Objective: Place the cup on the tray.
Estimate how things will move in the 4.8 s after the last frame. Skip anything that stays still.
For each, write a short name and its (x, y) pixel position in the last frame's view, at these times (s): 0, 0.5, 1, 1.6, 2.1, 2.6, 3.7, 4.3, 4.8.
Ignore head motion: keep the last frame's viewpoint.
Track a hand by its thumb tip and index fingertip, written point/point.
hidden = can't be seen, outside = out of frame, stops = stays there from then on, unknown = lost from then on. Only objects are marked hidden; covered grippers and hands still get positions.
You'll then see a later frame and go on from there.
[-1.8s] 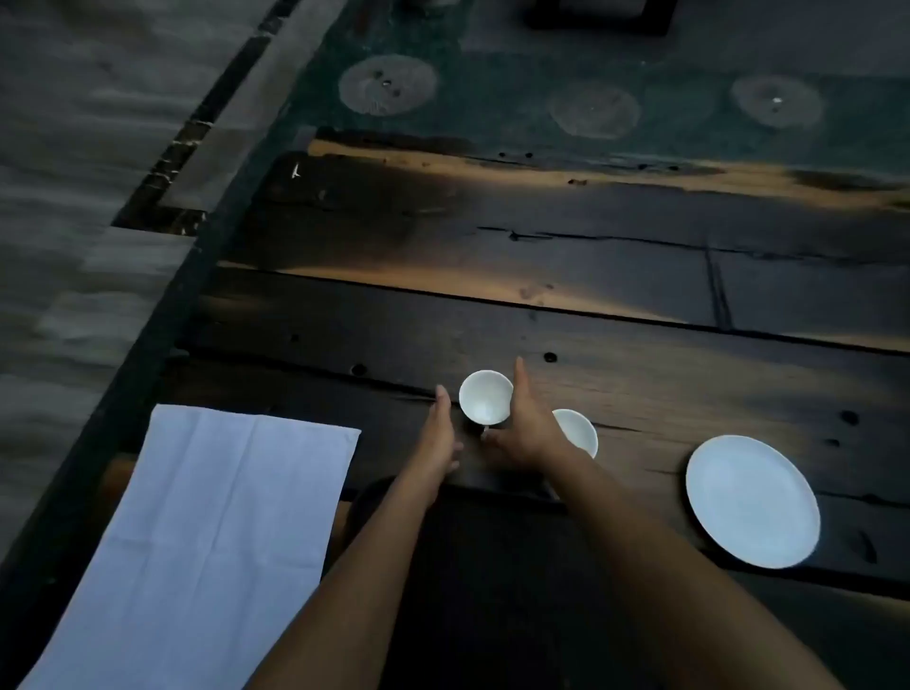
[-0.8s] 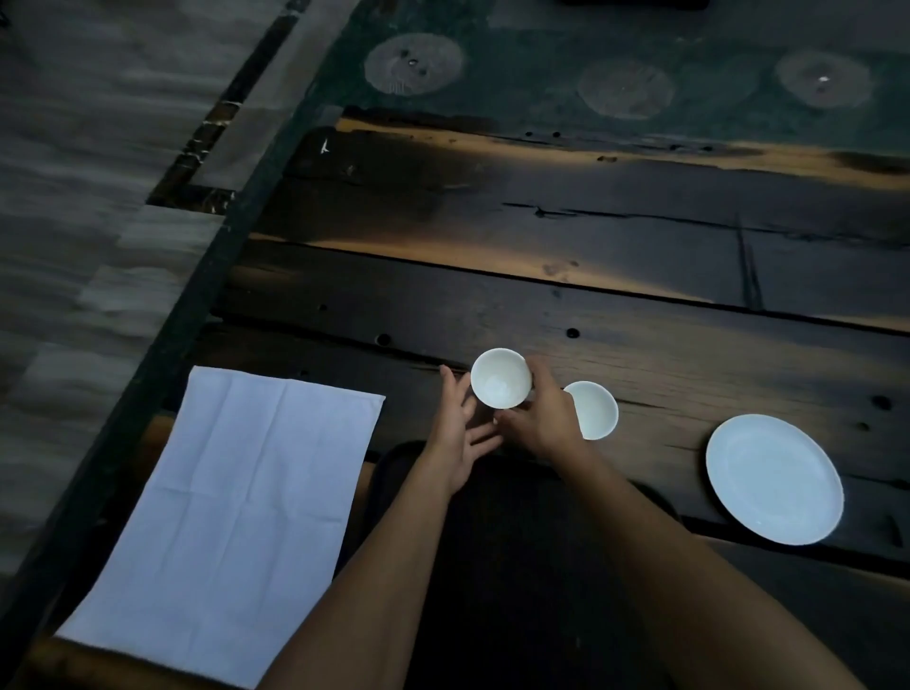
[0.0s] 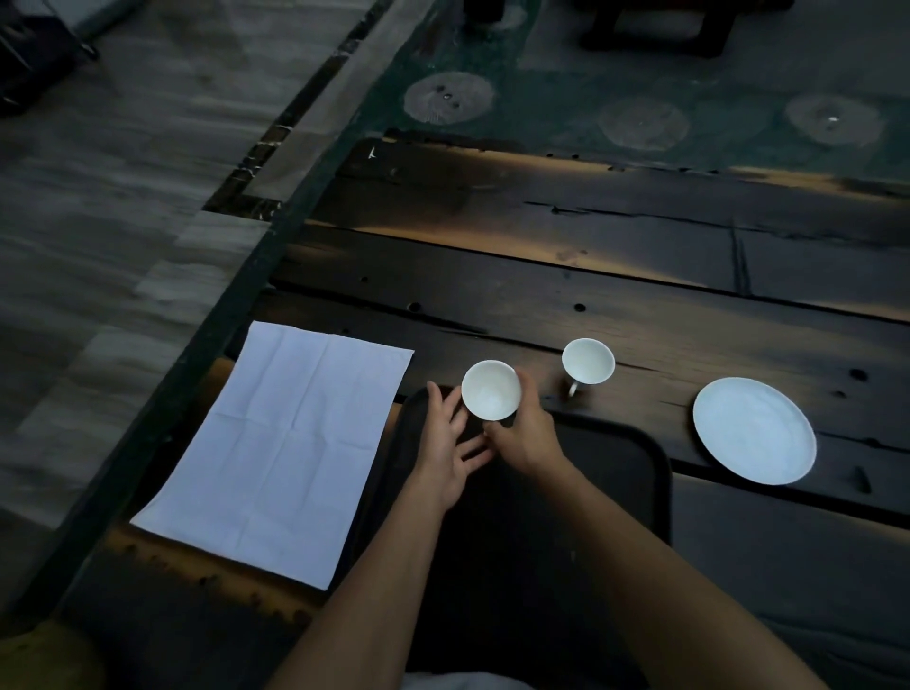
white cup: (491, 391) (452, 415) (434, 425) stops
white cup: (586, 364) (586, 364) (586, 364) (586, 364) (586, 364) (586, 364) (587, 363) (595, 377) (611, 428)
left hand: (436, 381)/(464, 385) (397, 412)/(428, 417) (384, 423)/(412, 425) (388, 413)/(412, 419) (387, 397)/(392, 398) (487, 341)/(497, 351) (569, 339)/(574, 353) (575, 356)/(583, 366) (582, 414)/(585, 424)
right hand: (490, 422)/(505, 372) (451, 446)/(473, 396) (430, 454)/(453, 411) (430, 447)/(453, 401) (437, 436)/(489, 380) (554, 401)/(586, 369) (569, 384)/(603, 354) (584, 406)/(610, 367) (601, 461)/(626, 417)

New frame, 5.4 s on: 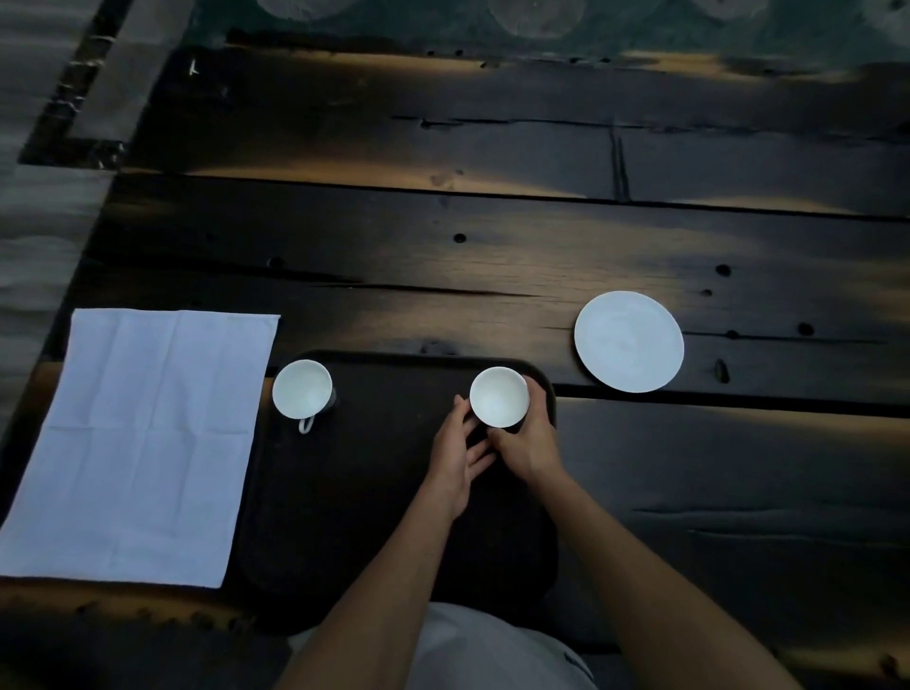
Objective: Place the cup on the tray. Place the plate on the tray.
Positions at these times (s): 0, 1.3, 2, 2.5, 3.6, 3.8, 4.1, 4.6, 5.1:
white plate: (628, 341) (628, 341) (625, 341) (627, 340) (485, 464) (475, 508) (476, 525) (484, 511) (483, 508)
left hand: (464, 397)/(478, 398) (489, 322)/(486, 331) (581, 318)/(554, 321) (596, 326)/(590, 322) (413, 500)/(409, 485) (399, 548)/(398, 535) (402, 566)/(414, 549) (424, 554)/(434, 538) (423, 548)/(433, 535)
right hand: (489, 432)/(518, 381) (572, 383)/(602, 360) (656, 351)/(679, 340) (685, 358)/(681, 345) (552, 507)/(552, 482) (537, 554)/(535, 530) (533, 567)/(527, 542) (541, 530)/(542, 514) (544, 519)/(546, 510)

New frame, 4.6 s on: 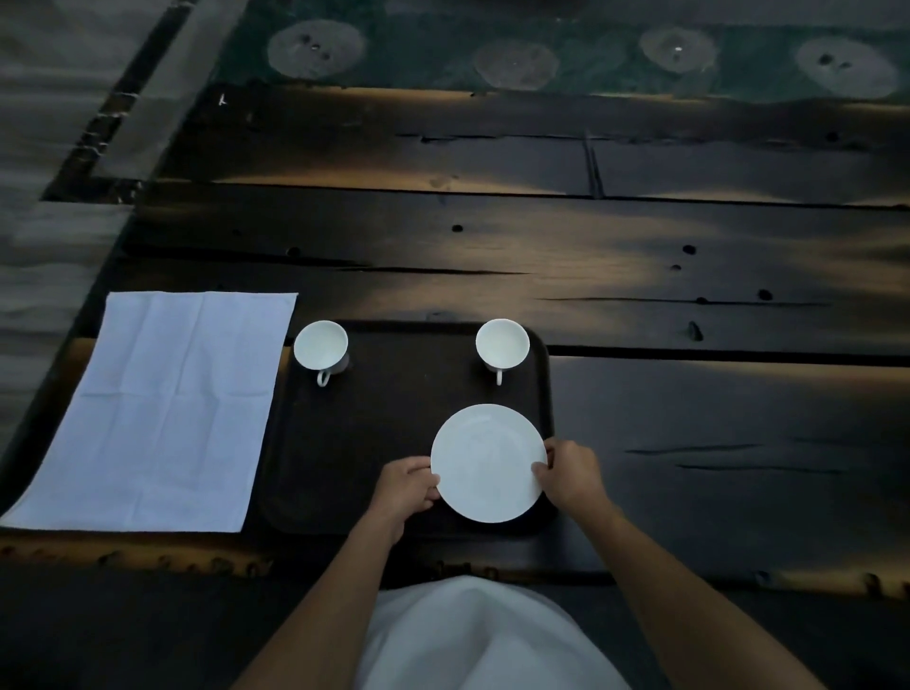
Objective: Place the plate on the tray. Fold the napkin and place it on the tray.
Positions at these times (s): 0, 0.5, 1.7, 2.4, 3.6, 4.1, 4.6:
white plate: (488, 462) (487, 463) (490, 463) (519, 452) (519, 452) (519, 452) hidden
left hand: (434, 481)/(444, 467) (433, 480)/(442, 469) (445, 487)/(440, 469) (248, 513)/(241, 494) (98, 526)/(103, 523) (131, 520)/(133, 531) (121, 531)/(116, 535)
right hand: (541, 464)/(541, 454) (543, 455)/(544, 451) (545, 459)/(548, 444) (359, 477)/(377, 437) (181, 345)/(200, 315) (190, 302)/(209, 288) (204, 296)/(217, 296)

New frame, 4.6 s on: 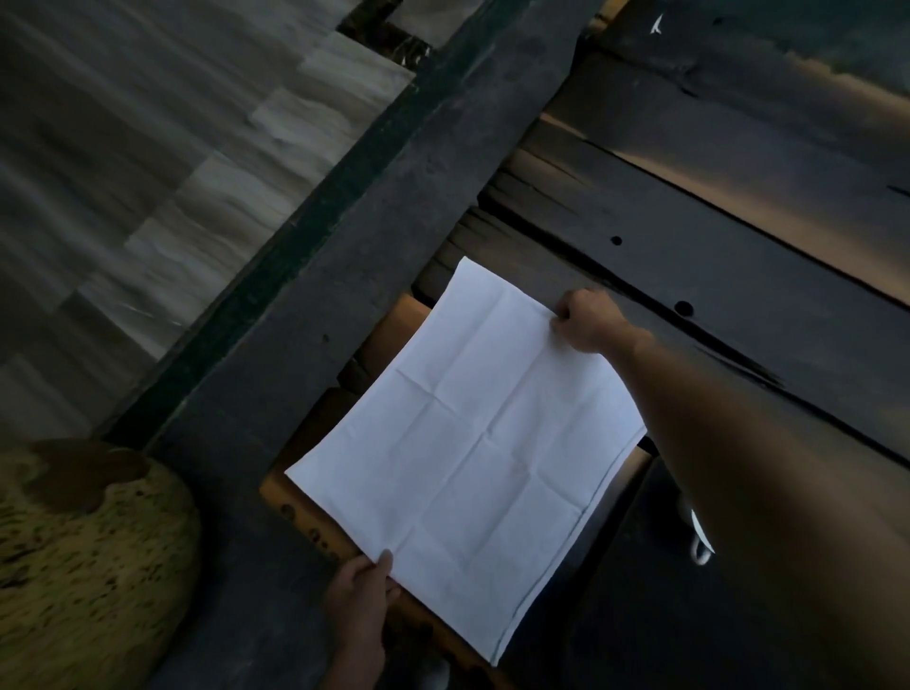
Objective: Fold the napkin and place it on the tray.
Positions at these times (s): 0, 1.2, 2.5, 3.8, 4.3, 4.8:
white cloth napkin: (478, 444) (472, 402) (476, 420) (464, 433) (454, 460) (451, 469)
left hand: (389, 554)/(384, 557) (366, 327)/(362, 326) (493, 389)/(513, 351) (382, 305)/(395, 300) (316, 434)/(331, 418) (306, 449)/(319, 433)
right hand: (560, 318)/(568, 320) (608, 462)/(612, 480) (499, 395)/(544, 366) (647, 467)/(643, 457) (551, 601)/(551, 584) (530, 628)/(531, 612)

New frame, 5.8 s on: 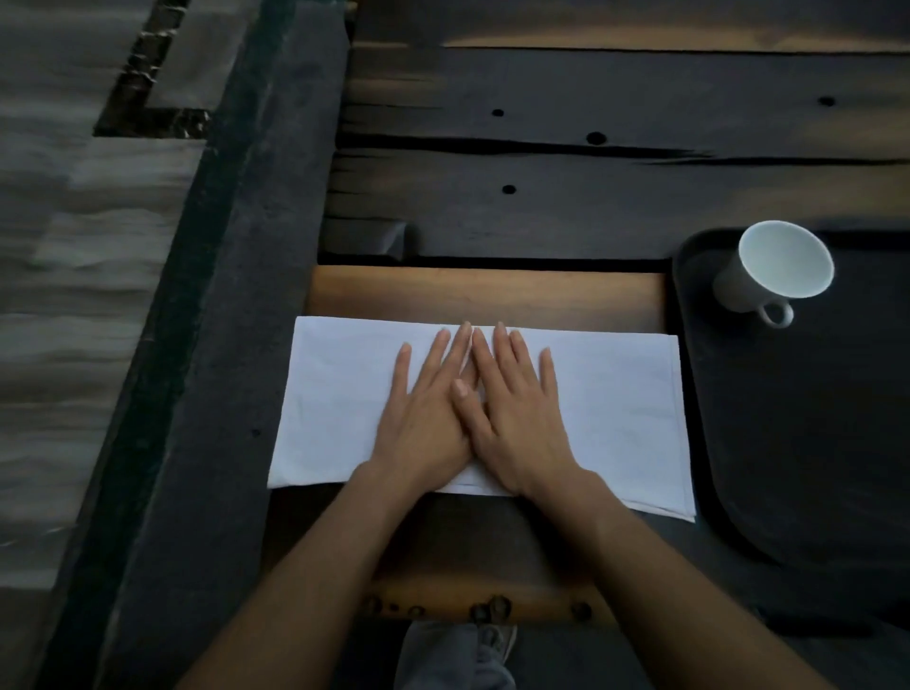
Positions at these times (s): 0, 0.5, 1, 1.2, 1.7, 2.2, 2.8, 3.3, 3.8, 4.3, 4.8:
white cloth napkin: (481, 410) (481, 410) (481, 410) (481, 410) (481, 410) (494, 357) (506, 334) (503, 327) (500, 323) (500, 323) (501, 313)
left hand: (497, 414)/(486, 340) (376, 387)/(355, 331) (489, 405)/(476, 347) (409, 401)/(395, 345) (379, 432)/(355, 376) (389, 321)/(393, 270) (477, 281)/(438, 239) (506, 255)/(505, 208) (466, 291)/(430, 245) (452, 244)/(422, 211) (440, 163)/(436, 173)
right hand: (461, 384)/(473, 329) (555, 401)/(587, 345) (496, 390)/(501, 340) (577, 395)/(589, 345) (553, 417)/(578, 361) (557, 436)/(592, 381) (564, 448)/(571, 395) (437, 472)/(481, 442) (523, 354)/(545, 306) (554, 259)/(574, 238) (550, 164)/(561, 173)

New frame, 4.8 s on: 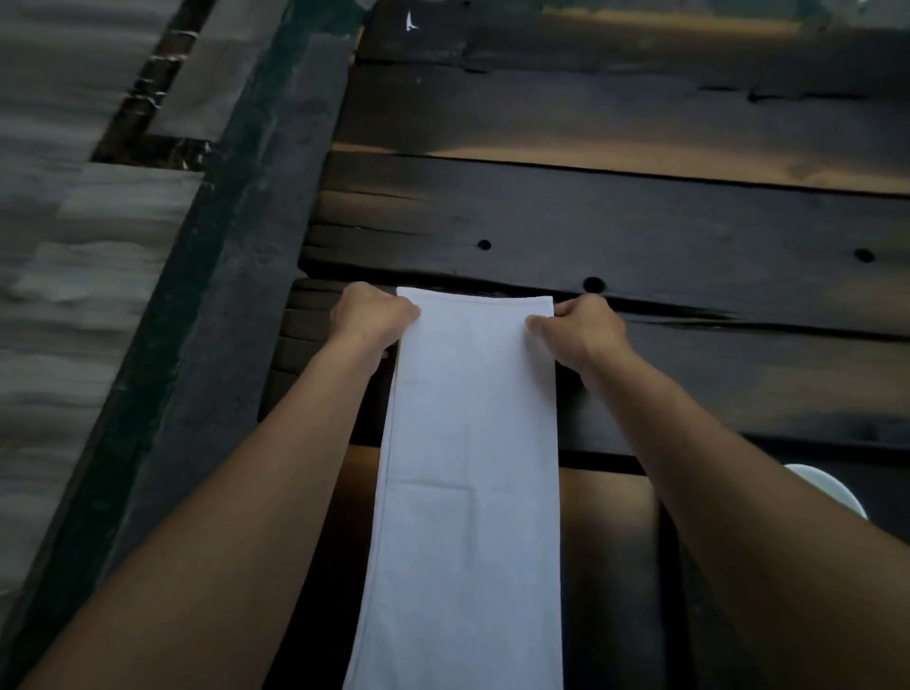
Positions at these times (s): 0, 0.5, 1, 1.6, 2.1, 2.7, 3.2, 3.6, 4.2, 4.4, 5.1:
white cloth napkin: (469, 488) (467, 483) (451, 577) (460, 635) stops
left hand: (412, 309)/(406, 318) (413, 294)/(404, 287) (354, 432)/(359, 408) outside outside (450, 671)/(446, 582) (437, 575)/(419, 489) outside/(415, 596) (420, 689)/(404, 595) (424, 687)/(402, 591) (509, 539)/(507, 479)
right hand: (537, 321)/(548, 337) (535, 295)/(533, 304) (602, 411)/(588, 411) outside outside (464, 661)/(476, 583) (486, 578)/(530, 504) outside/(486, 607) outside/(528, 624) outside/(529, 624) outside/(586, 686)

